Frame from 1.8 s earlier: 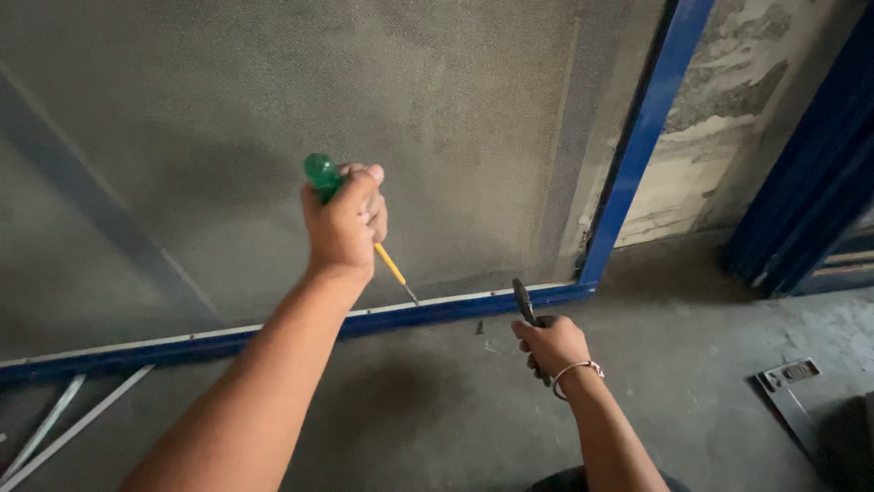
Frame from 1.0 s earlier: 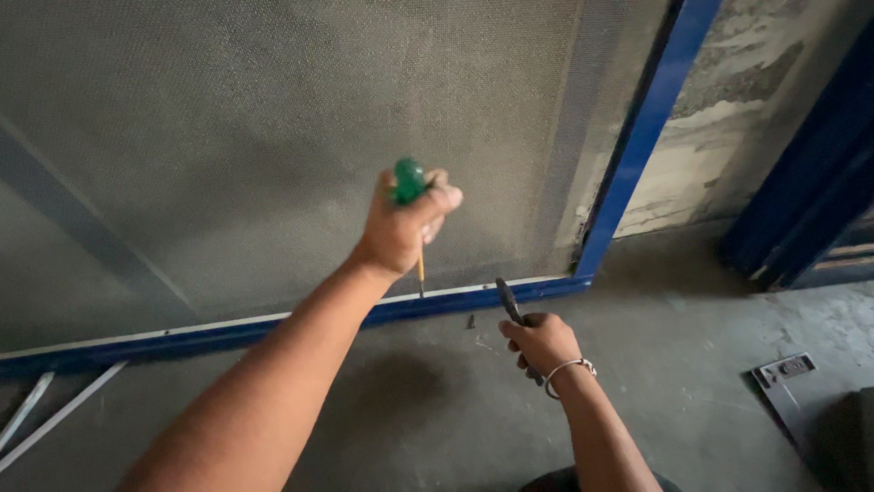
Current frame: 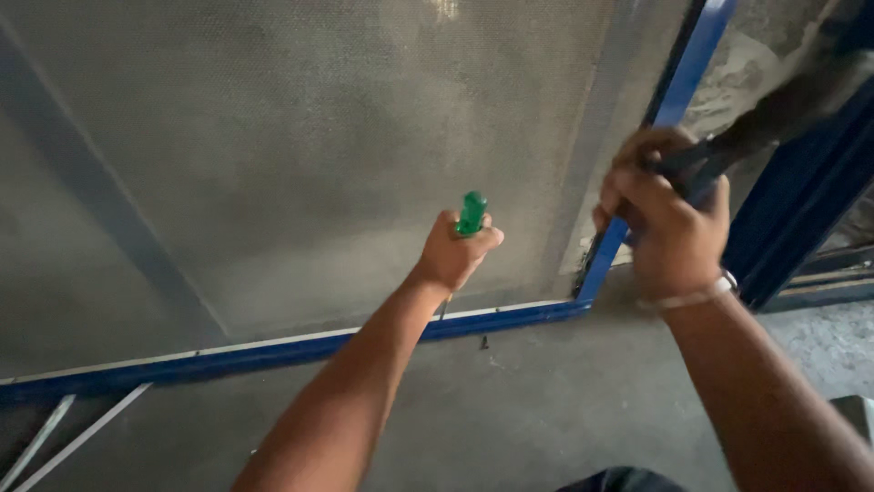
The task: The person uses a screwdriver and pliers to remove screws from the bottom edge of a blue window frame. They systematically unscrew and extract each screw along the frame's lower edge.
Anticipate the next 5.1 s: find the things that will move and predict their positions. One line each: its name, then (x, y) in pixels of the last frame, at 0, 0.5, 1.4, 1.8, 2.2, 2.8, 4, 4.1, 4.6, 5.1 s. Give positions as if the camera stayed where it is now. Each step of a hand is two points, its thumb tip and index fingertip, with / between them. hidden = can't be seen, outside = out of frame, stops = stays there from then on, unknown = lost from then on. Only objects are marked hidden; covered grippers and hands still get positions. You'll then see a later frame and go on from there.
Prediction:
green-handled screwdriver: (459, 256) (459, 258) (456, 252) (459, 247) (458, 252) (465, 353) (516, 364) (517, 366) (535, 322) (531, 346)
blue-handled pliers: (724, 148) (518, 206) (514, 201) (585, 351) (585, 387) stops
left hand: (497, 235)/(475, 255) (495, 236)/(479, 254) (491, 223)/(476, 244) (473, 283)/(456, 282) (416, 340)/(413, 310) (419, 347)/(417, 309) (418, 332)/(403, 319) (419, 328)/(401, 318) (419, 322)/(399, 310) (417, 324)/(403, 317)
right hand: (614, 189)/(604, 167) (574, 227)/(572, 209) (557, 223)/(555, 197) (600, 358)/(599, 353) (519, 225)/(509, 214) (477, 407)/(464, 391) (577, 413)/(569, 367) (576, 410)/(568, 366) (605, 334)/(589, 318) (593, 374)/(578, 353)

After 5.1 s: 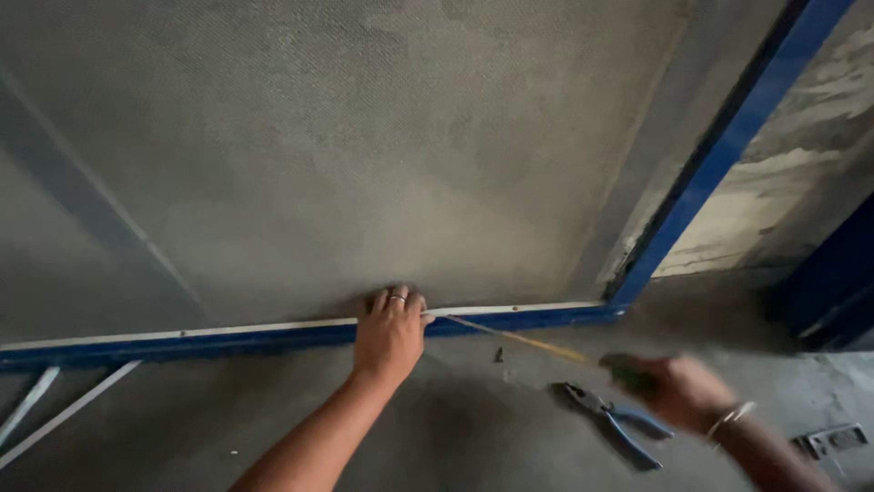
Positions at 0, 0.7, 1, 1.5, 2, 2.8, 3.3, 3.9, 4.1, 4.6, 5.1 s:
green-handled screwdriver: (553, 348) (550, 324) (534, 367) (536, 360) (550, 329) (546, 320) (551, 319) (544, 337) (547, 328) (537, 330) (521, 302)
left hand: (430, 316)/(416, 307) (426, 316)/(413, 307) (425, 315)/(412, 309) (425, 325)/(416, 314) (352, 338)/(359, 351) (353, 338)/(377, 356) (361, 337)/(387, 359) (368, 336)/(385, 352) (372, 329)/(385, 346) stops
right hand: (620, 388)/(605, 362) (621, 348)/(607, 330) (588, 401)/(575, 383) (586, 395)/(575, 370) (602, 347)/(594, 336) (593, 338)/(593, 329) (603, 330)/(604, 322) (573, 345)/(592, 341) (578, 338)/(592, 331) (569, 339)/(581, 337) (559, 306)/(609, 314)

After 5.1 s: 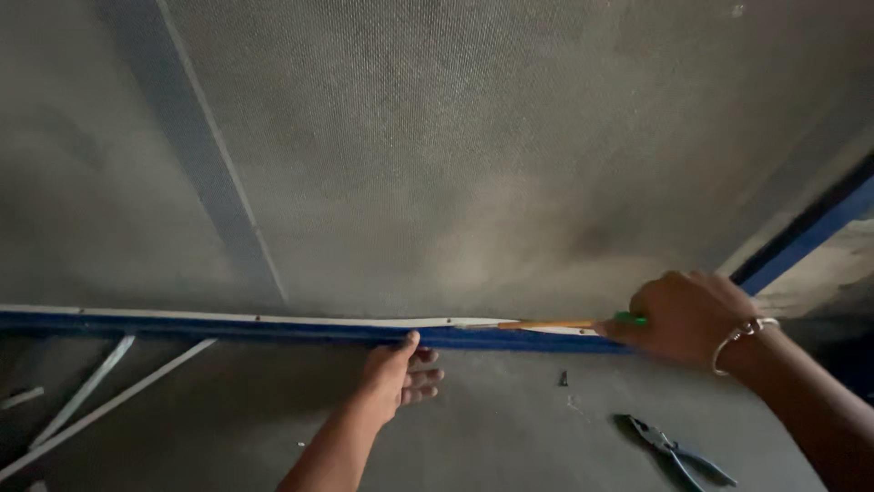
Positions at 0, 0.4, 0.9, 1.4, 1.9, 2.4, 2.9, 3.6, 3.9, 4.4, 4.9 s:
green-handled screwdriver: (568, 324) (554, 349) (537, 325) (521, 335) (516, 306) (484, 337) (436, 311) (441, 333) (422, 320) (429, 330) (403, 302)
left hand: (413, 334)/(425, 353) (417, 339)/(428, 354) (419, 333)/(431, 351) (424, 335)/(436, 352) (429, 330)/(437, 342) (438, 336)/(447, 346) (440, 331)/(450, 347) (451, 339)/(458, 345) (451, 333)/(461, 345) (461, 339)/(469, 342) (462, 332)/(466, 338)
right hand: (609, 333)/(658, 347) (589, 360)/(607, 367) (575, 337)/(626, 352) (547, 344)/(572, 354) (540, 312)/(587, 317) (511, 343)/(535, 349) (468, 318)/(527, 324) (466, 339)/(504, 347) (455, 332)/(515, 343) (464, 338)/(499, 345) (422, 308)/(472, 309)

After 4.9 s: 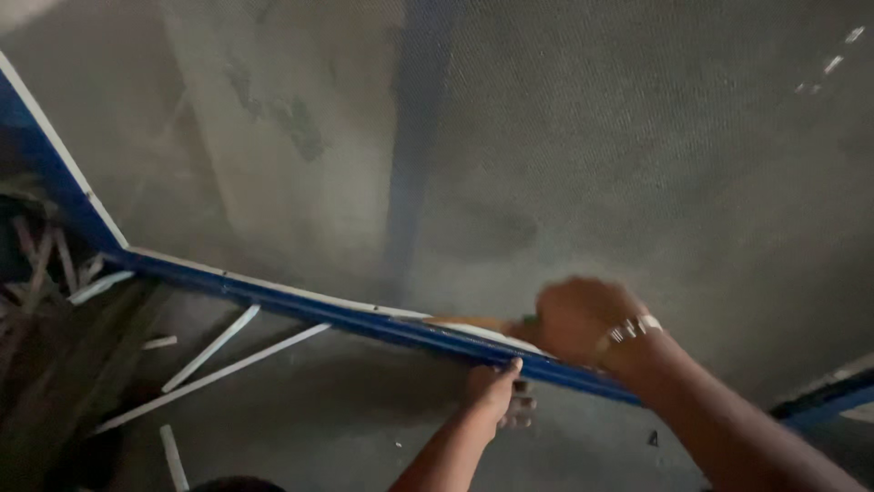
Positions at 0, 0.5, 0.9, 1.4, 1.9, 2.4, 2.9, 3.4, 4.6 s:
green-handled screwdriver: (492, 324) (501, 357) (482, 347) (469, 329) (427, 334) (364, 304) (388, 319) (333, 279) (353, 326)
left hand: (520, 361)/(521, 368) (318, 304)/(319, 309) (318, 311)/(321, 316) (327, 310)/(327, 312) (335, 315)/(335, 315) (335, 314)/(334, 314) (339, 318)/(340, 314) (345, 313)/(340, 307) (347, 307)/(340, 306)
right hand: (512, 334)/(558, 344) (549, 385)/(549, 379) (513, 367)/(522, 368) (500, 343)/(516, 345) (462, 353)/(470, 348) (403, 329)/(439, 344) (427, 343)/(432, 329) (363, 291)/(396, 296) (397, 358)/(414, 350)

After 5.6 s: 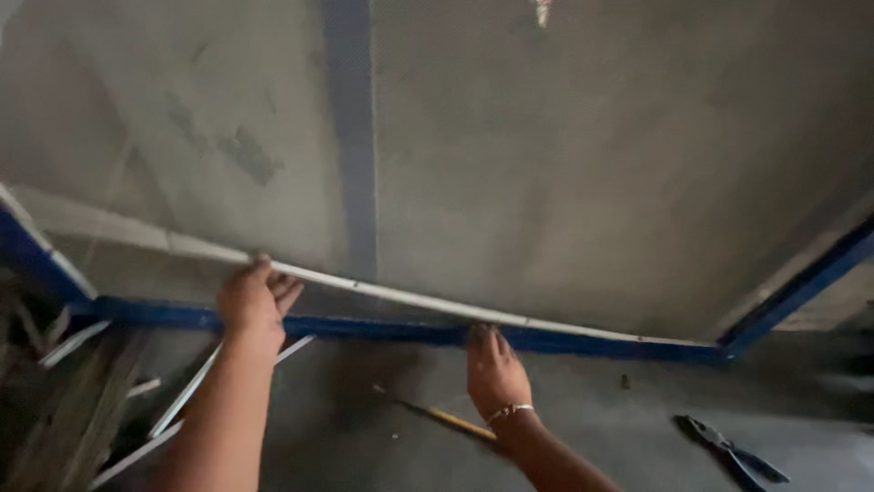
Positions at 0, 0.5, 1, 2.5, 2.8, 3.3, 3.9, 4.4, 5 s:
green-handled screwdriver: (462, 424) (462, 424) (462, 422) (507, 379) (509, 377) (522, 362) (506, 354) (484, 335) (473, 341)
long white trim strip: (382, 291) (397, 289) (384, 298) (382, 263) (381, 263) (379, 265) (384, 264) (378, 275) (378, 276)
left hand: (267, 255)/(269, 257) (298, 244)/(295, 240) (388, 295)/(389, 293) (405, 326)/(397, 275) (402, 327)/(396, 277) (397, 328)/(391, 277) (397, 329)/(400, 277) (407, 324)/(396, 306) (397, 342)/(398, 337)
right hand: (477, 359)/(477, 323) (464, 362)/(465, 324) (492, 448)/(493, 445) (502, 385)/(491, 368) (504, 381)/(494, 363) (514, 366)/(508, 347) (500, 358)/(492, 340) (514, 349)/(498, 342) (696, 357)/(705, 344)

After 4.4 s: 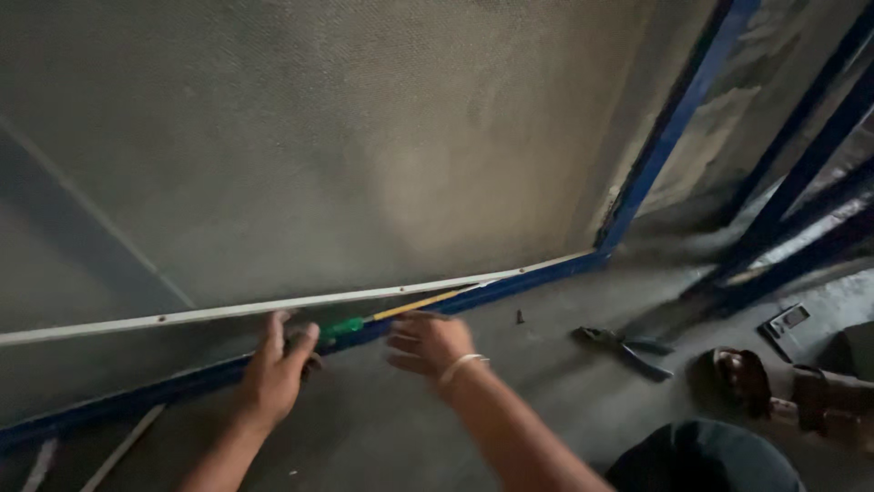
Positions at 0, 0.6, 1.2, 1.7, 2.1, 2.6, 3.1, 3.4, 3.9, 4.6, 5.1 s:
green-handled screwdriver: (389, 313) (382, 323) (382, 299) (373, 321) (476, 235) (360, 324) (377, 325) (417, 313) (438, 303) (399, 297) (375, 314)
long white trim strip: (198, 314) (137, 347) (174, 177) (153, 364) (482, 55) (758, 121) (109, 360) outside outside hidden hidden
left hand: (309, 330)/(295, 314) (305, 353)/(309, 345) (304, 306)/(305, 312) (296, 334)/(290, 343) (445, 203)/(429, 182) (276, 338)/(279, 345) (321, 319)/(327, 322) (345, 309)/(334, 310) (388, 315)/(363, 305) (336, 300)/(333, 309) (302, 330)/(306, 327)
right hand: (428, 313)/(412, 312) (595, 256)/(600, 241) (586, 253)/(594, 244) (577, 252)/(591, 244) (570, 237)/(588, 234) (570, 215)/(581, 196) (261, 349)/(250, 334) outside/(212, 485) outside (619, 234)/(627, 221) (580, 241)/(582, 231)

